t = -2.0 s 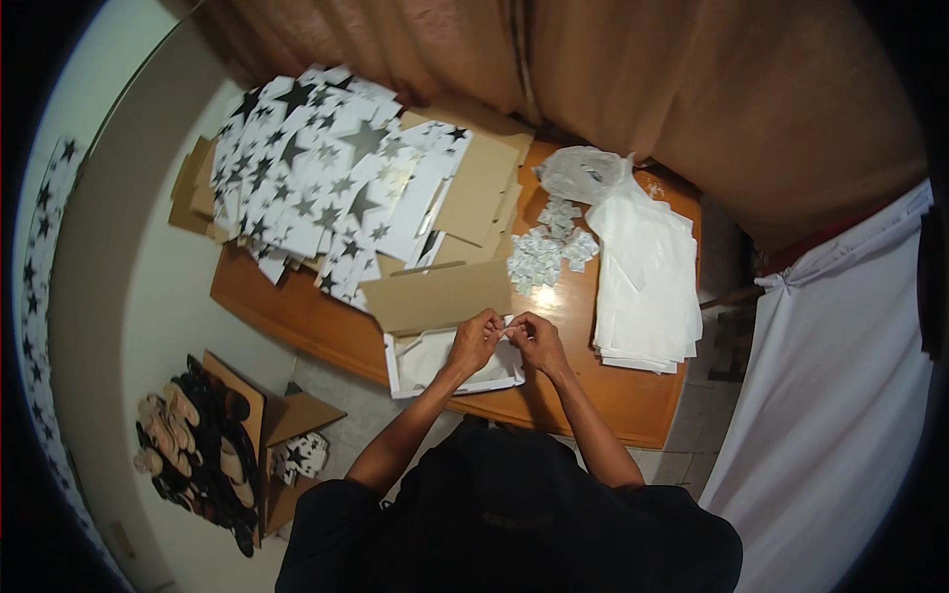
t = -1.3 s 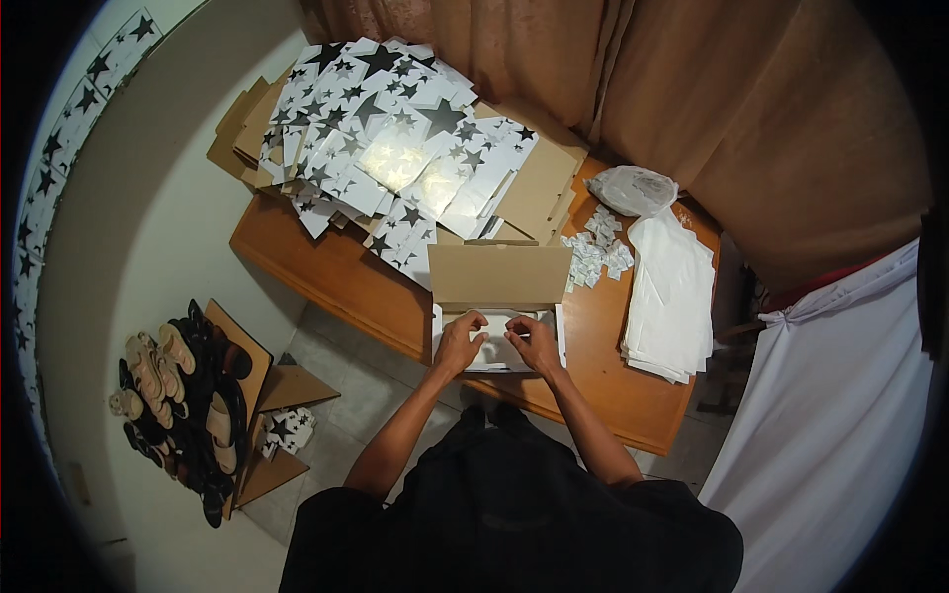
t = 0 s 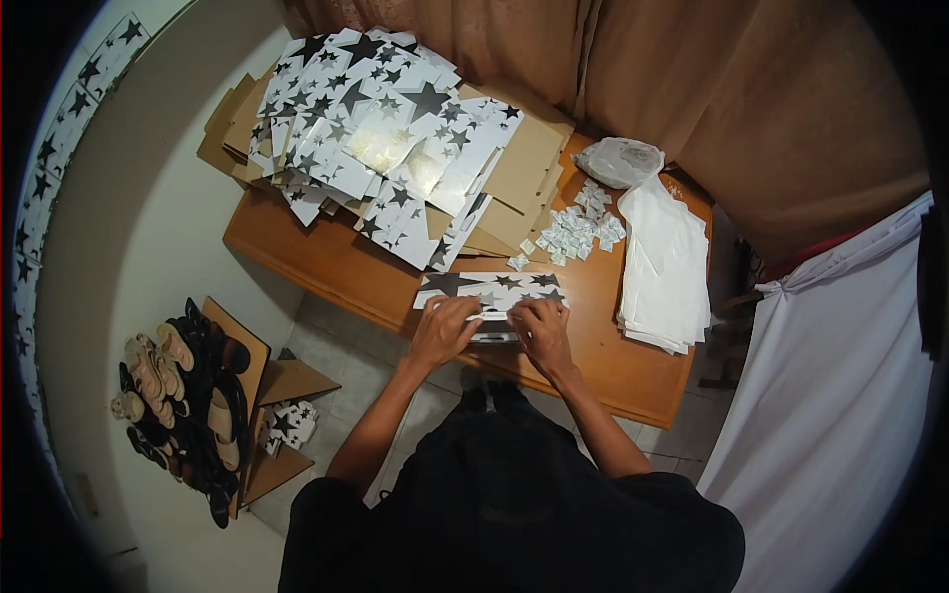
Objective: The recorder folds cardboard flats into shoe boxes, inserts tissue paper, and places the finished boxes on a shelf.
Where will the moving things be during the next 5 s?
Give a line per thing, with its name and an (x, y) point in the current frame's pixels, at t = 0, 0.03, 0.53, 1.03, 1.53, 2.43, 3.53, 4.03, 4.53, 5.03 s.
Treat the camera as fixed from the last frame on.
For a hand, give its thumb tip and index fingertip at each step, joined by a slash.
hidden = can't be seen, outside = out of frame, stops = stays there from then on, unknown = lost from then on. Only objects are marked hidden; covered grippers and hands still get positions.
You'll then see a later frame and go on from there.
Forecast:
star-patterned shoe box: (491, 301) (491, 301) (489, 300) (488, 301) (488, 301) (488, 303) (488, 304) (488, 304) (489, 303) (474, 316)
left hand: (477, 321)/(477, 307) (476, 327)/(478, 312) (476, 336)/(482, 325) (472, 337)/(480, 330) (474, 342)/(482, 332) (477, 345)/(482, 336) (479, 343)/(479, 337) (479, 344)/(478, 338) (520, 367)/(509, 346) (542, 372)/(491, 355)
right hand: (511, 322)/(514, 313) (511, 328)/(513, 319) (509, 337)/(508, 327) (506, 339)/(505, 332) (501, 348)/(500, 333) (497, 354)/(494, 337) (497, 345)/(495, 331) (502, 346)/(497, 332) (551, 284)/(567, 263) (538, 308)/(530, 290)

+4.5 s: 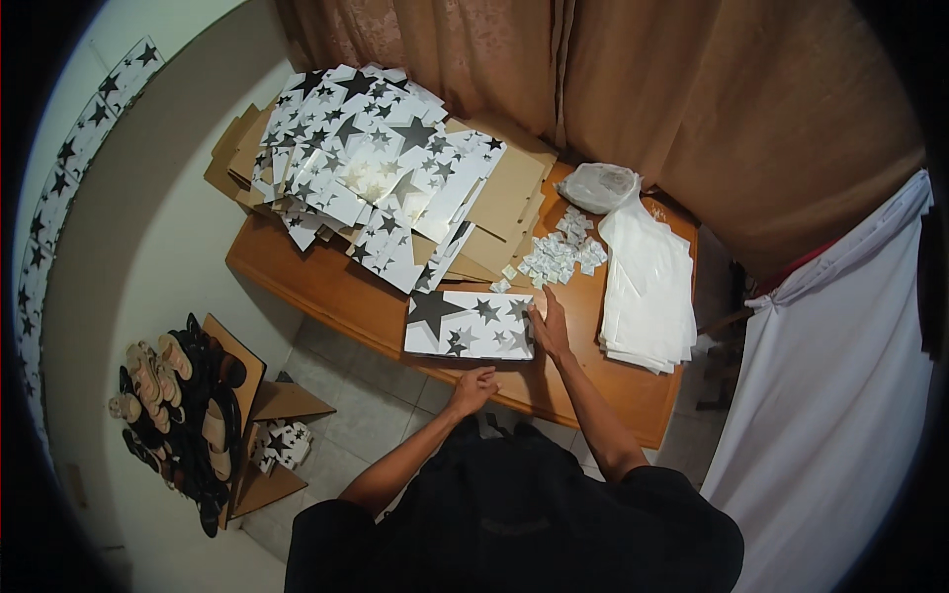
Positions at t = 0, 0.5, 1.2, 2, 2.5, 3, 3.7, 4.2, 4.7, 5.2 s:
star-patterned shoe box: (470, 325) (457, 338) (393, 337) (155, 180) (153, 98) (177, 20) (181, 22) stops
left hand: (502, 387)/(492, 368) (522, 391)/(473, 376) (415, 390)/(363, 384) (184, 266)/(143, 257) (158, 170)/(126, 163) (169, 63)/(144, 60) (170, 50)/(150, 40) (180, 55)/(167, 42) (196, 60)/(171, 52) (202, 81)/(183, 66)
right hand: (530, 306)/(547, 286) (518, 330)/(511, 313) (456, 336)/(443, 298) (254, 192)/(252, 121) (228, 110)/(238, 49) (225, 18)/outside (215, 8)/outside (209, 22)/(212, 5) (202, 45)/(207, 23) (208, 58)/(220, 32)

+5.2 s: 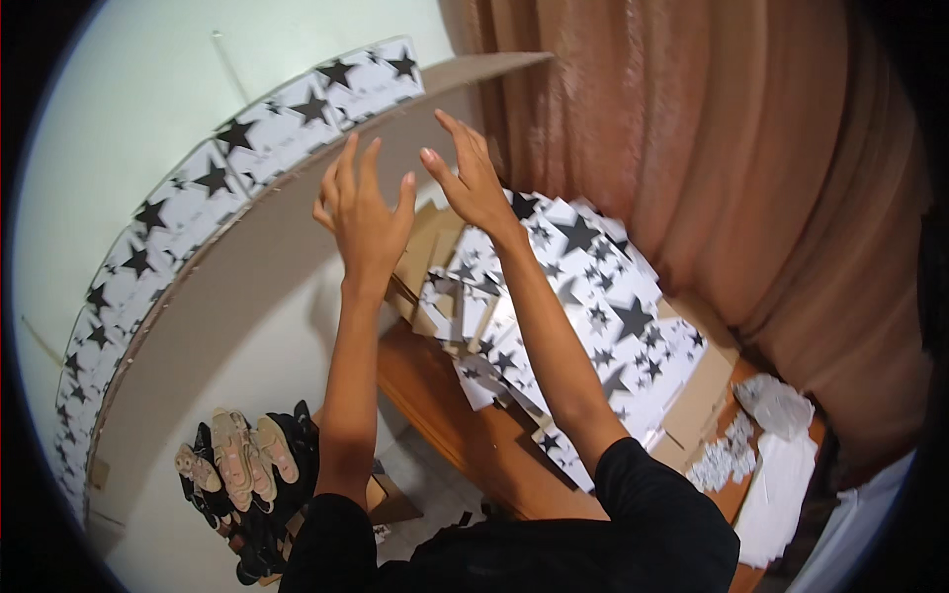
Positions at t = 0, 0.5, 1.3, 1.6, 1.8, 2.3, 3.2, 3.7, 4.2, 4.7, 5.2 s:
star-patterned shoe box: (615, 353) (615, 353) (602, 362) (603, 360) (606, 358) (636, 346) (671, 471) (695, 576) (694, 564) (672, 548) (676, 549)
left hand: (408, 189)/(377, 150) (540, 388)/(533, 361) (573, 436)/(571, 411) (574, 440)/(573, 417) (577, 440)/(576, 416) (605, 415)/(593, 379) (646, 470)/(664, 455) (677, 550)/(694, 540) (677, 544)/(698, 519) (650, 538)/(670, 503) (659, 549)/(684, 510)
right hand: (425, 158)/(441, 116) (569, 378)/(585, 356) (622, 433)/(638, 429) (626, 431)/(644, 429) (639, 425)/(653, 427) (664, 410)/(671, 403) (634, 564)/(667, 554) outside outside (712, 560)/(717, 555) (686, 553)/(706, 539)

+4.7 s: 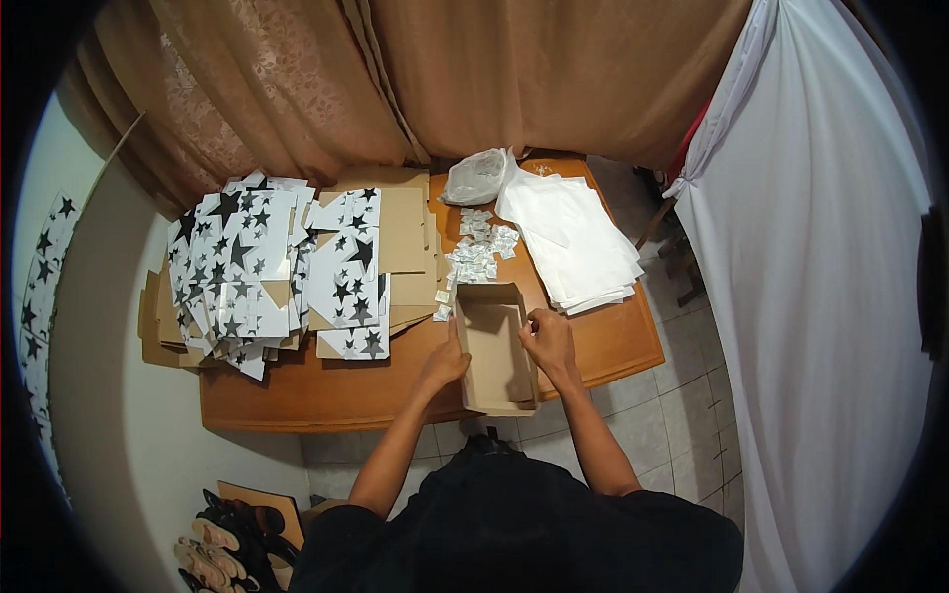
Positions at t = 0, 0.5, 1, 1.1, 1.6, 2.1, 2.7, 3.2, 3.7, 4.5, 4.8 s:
star-patterned shoe box: (495, 348) (502, 345) (505, 337) (506, 337) (508, 334) (502, 330) (504, 335) (507, 336) stops
left hand: (463, 357)/(449, 318) (486, 358)/(467, 313) (505, 360)/(483, 315) (507, 361)/(490, 319) (509, 357)/(499, 320) (508, 357)/(494, 319) (504, 361)/(507, 349) (509, 362)/(510, 352) (503, 352)/(512, 334) (505, 333)/(508, 319) (503, 333)/(505, 318)
right hand: (528, 327)/(532, 320) (504, 342)/(515, 317) (502, 326)/(525, 277) (503, 325)/(525, 280) (518, 334)/(534, 303) (515, 396)/(514, 374) (524, 367)/(526, 358) (522, 364)/(524, 359) (524, 356)/(525, 345) (522, 304)/(508, 299) (526, 311)/(510, 305)

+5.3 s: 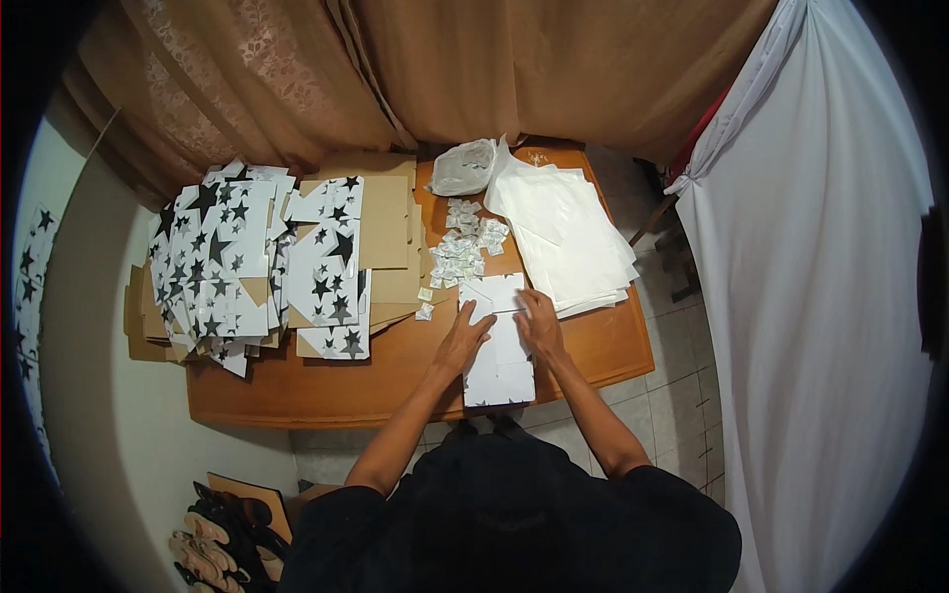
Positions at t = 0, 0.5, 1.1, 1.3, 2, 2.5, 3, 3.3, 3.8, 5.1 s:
star-patterned shoe box: (497, 341) (495, 340) (492, 341) (495, 311) (479, 304) (483, 326) (476, 325) stops
left hand: (487, 338)/(493, 318) (484, 333)/(484, 310) (506, 296)/(486, 269) (479, 272)/(450, 250) (428, 354)/(408, 325) (443, 386)/(421, 354) (432, 379)/(422, 361) (430, 375)/(422, 361) (430, 373)/(423, 356) (569, 292)/(558, 291)
right hand: (521, 315)/(522, 291) (533, 328)/(542, 302) (529, 373)/(519, 385) (533, 351)/(544, 352) (537, 349)/(558, 322) (540, 380)/(549, 356) (534, 367)/(543, 347) (534, 363)/(541, 349) (536, 362)/(545, 345) (607, 299)/(609, 284)

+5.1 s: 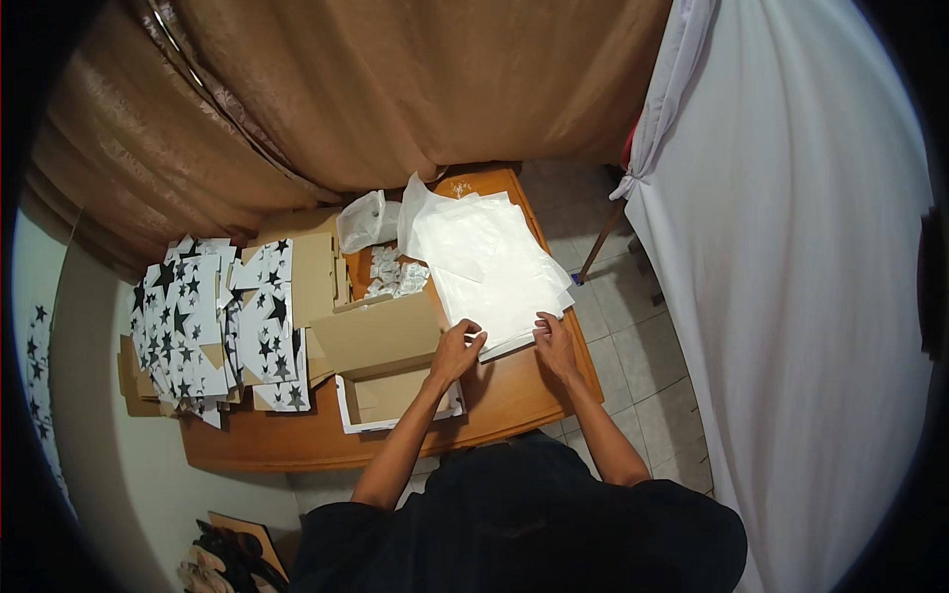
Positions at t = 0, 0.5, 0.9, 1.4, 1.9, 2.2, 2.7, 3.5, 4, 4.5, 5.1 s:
white tissue paper sheet: (449, 237) (449, 237) (449, 237) (445, 232) (488, 240) (510, 277) (433, 366) (392, 382) (388, 386) (399, 386) (411, 393)
left hand: (485, 334)/(477, 333) (463, 284)/(455, 287) (463, 282)/(438, 280) (452, 278)/(442, 271) (496, 315)/(479, 306) (416, 330)/(408, 325) (368, 371)/(359, 359) (347, 389)/(346, 384) (341, 392)/(326, 381) (396, 407)/(387, 377) (405, 408)/(399, 377)
right hand: (536, 333)/(538, 316) (505, 276)/(505, 267) (494, 251)/(498, 229) (491, 244)/(493, 236) (535, 226)/(533, 226) (561, 249)/(558, 248) (497, 305)/(495, 301) (468, 361)/(482, 333) (467, 358)/(471, 335) (429, 390)/(421, 370) (432, 388)/(430, 369)

